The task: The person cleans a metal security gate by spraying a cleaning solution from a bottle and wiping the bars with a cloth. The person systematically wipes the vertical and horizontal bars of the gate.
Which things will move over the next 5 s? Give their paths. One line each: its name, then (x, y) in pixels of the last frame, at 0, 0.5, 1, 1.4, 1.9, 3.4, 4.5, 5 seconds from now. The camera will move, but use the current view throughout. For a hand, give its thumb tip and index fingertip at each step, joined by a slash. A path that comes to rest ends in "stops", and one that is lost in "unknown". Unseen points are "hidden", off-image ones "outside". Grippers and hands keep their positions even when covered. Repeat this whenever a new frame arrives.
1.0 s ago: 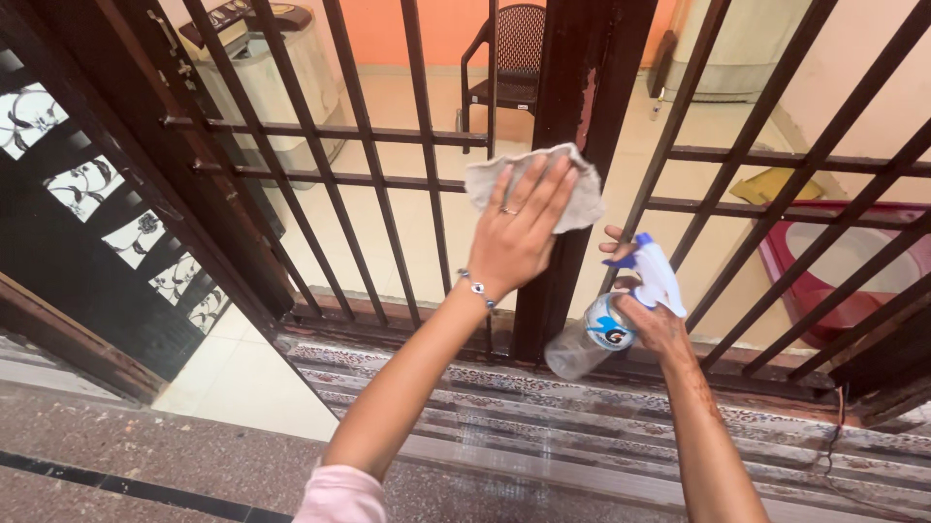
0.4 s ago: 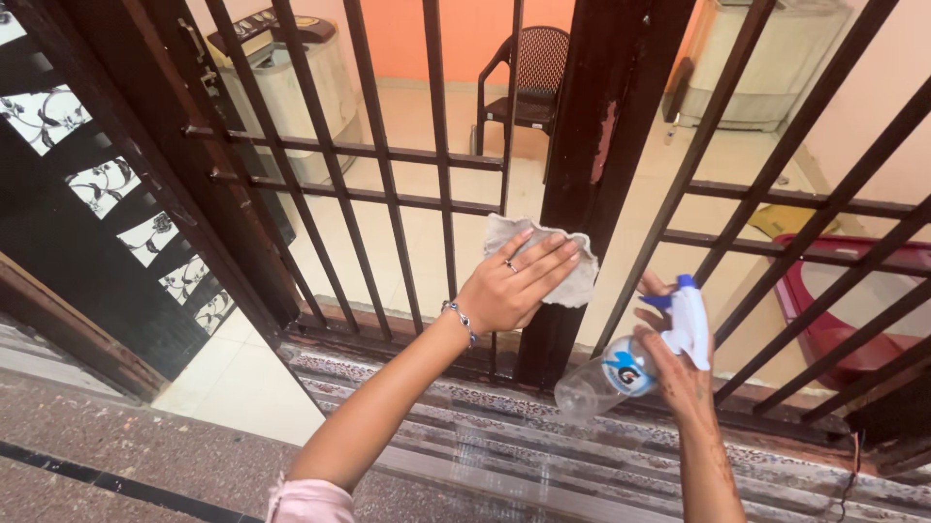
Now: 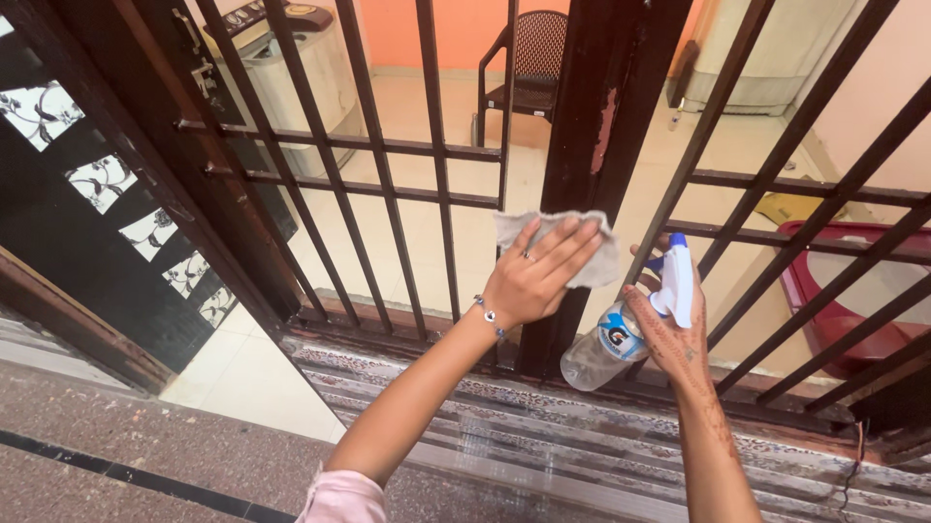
grey cleaning cloth: (561, 244) (573, 258) (583, 261) (583, 217) (594, 220) (543, 318) (555, 316) (556, 291)
left hand: (566, 267)/(597, 233) (574, 274)/(609, 243) (580, 273)/(623, 244) (588, 251)/(616, 209) (601, 253)/(624, 212) (537, 342)/(559, 315) (551, 329)/(588, 312) (550, 309)/(584, 284)
right hand: (624, 289)/(652, 242) (616, 278)/(633, 254) (625, 273)/(645, 255) (620, 281)/(635, 259) (622, 275)/(638, 253) (615, 284)/(626, 267) (619, 285)/(631, 265) (617, 290)/(630, 272)

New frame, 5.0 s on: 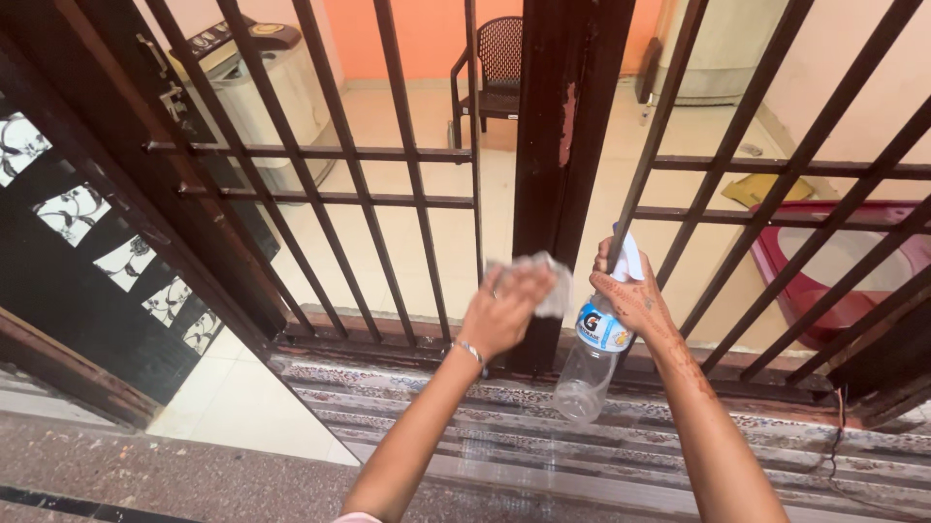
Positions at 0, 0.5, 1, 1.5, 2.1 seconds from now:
grey cleaning cloth: (531, 283) (540, 256) (545, 243) (542, 299) (535, 284)
left hand: (527, 302)/(557, 274) (523, 271)/(560, 245) (535, 264)/(560, 231) (543, 318)/(576, 293) (530, 301)/(557, 276)
right hand: (589, 278)/(599, 260) (598, 276)/(607, 257) (603, 277)/(612, 257) (608, 281)/(616, 260) (598, 279)/(606, 257)

